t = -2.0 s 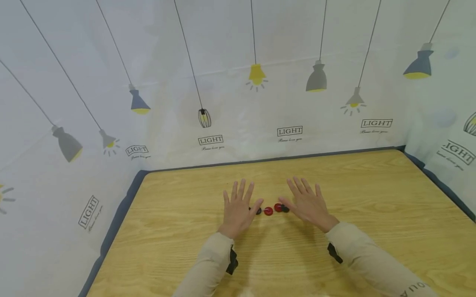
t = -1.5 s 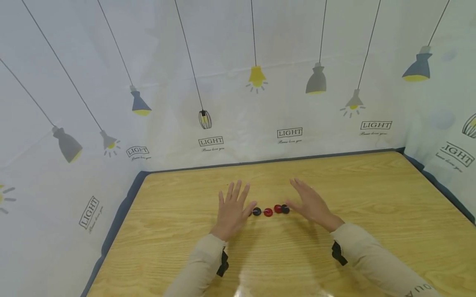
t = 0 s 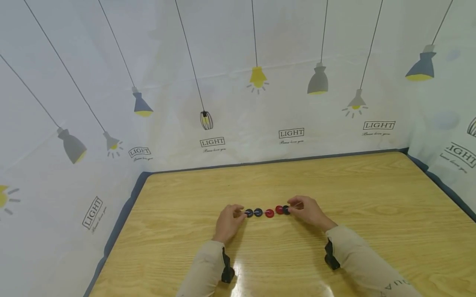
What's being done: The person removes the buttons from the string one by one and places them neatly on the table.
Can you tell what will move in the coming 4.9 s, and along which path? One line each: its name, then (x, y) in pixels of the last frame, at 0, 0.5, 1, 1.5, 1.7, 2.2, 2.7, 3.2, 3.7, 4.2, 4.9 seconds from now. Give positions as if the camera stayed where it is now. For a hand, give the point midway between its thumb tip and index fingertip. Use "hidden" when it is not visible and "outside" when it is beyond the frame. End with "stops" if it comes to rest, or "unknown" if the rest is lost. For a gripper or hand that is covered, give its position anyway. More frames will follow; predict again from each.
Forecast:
thin string with red and dark buttons: (269, 213) (270, 213) (269, 213) (269, 213) (268, 214) (257, 211) stops
right hand: (286, 203) (284, 200) (275, 198) (267, 200) (262, 201) (253, 204) stops

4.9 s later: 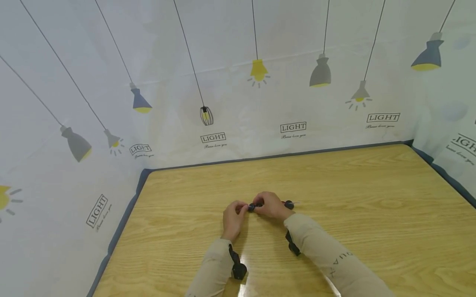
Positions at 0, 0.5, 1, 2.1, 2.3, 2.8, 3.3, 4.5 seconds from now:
left hand: (247, 202) (249, 203) (250, 203) (253, 201) (253, 200) (255, 201) (256, 201) (260, 198)

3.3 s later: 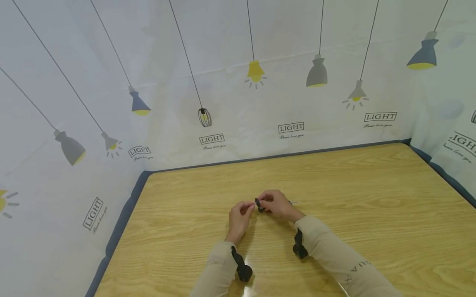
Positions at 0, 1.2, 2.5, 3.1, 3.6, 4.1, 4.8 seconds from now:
dark round button: (257, 202) (256, 202) (245, 201) (228, 201) (214, 203) (207, 207) (208, 210)
left hand: (254, 201) (259, 199) (248, 197) (231, 198) (218, 200) (212, 204) (211, 206)

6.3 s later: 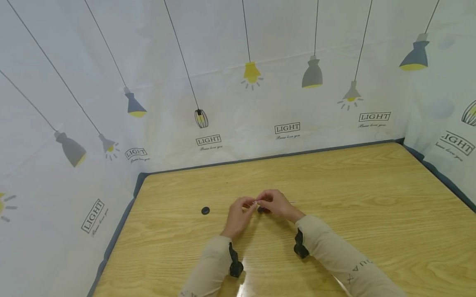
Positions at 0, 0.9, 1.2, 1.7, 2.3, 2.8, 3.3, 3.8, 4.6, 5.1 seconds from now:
right hand: (257, 199) (258, 202) (258, 204) (258, 202) (258, 203) (262, 200) (263, 201) (263, 204) stops

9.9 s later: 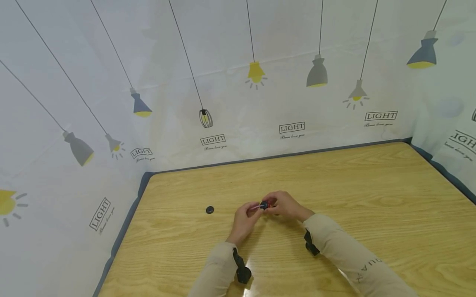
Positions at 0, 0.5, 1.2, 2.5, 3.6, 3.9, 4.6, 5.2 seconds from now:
dark round button: (264, 205) (263, 204) (258, 204) (256, 204) (252, 205) (249, 205) (236, 207) (221, 206)
thin string with red and dark buttons: (269, 204) (269, 203) (267, 205) (264, 211) stops
left hand: (260, 203) (263, 203) (260, 202) (257, 202) (254, 201) (251, 201) (239, 203) (225, 203)

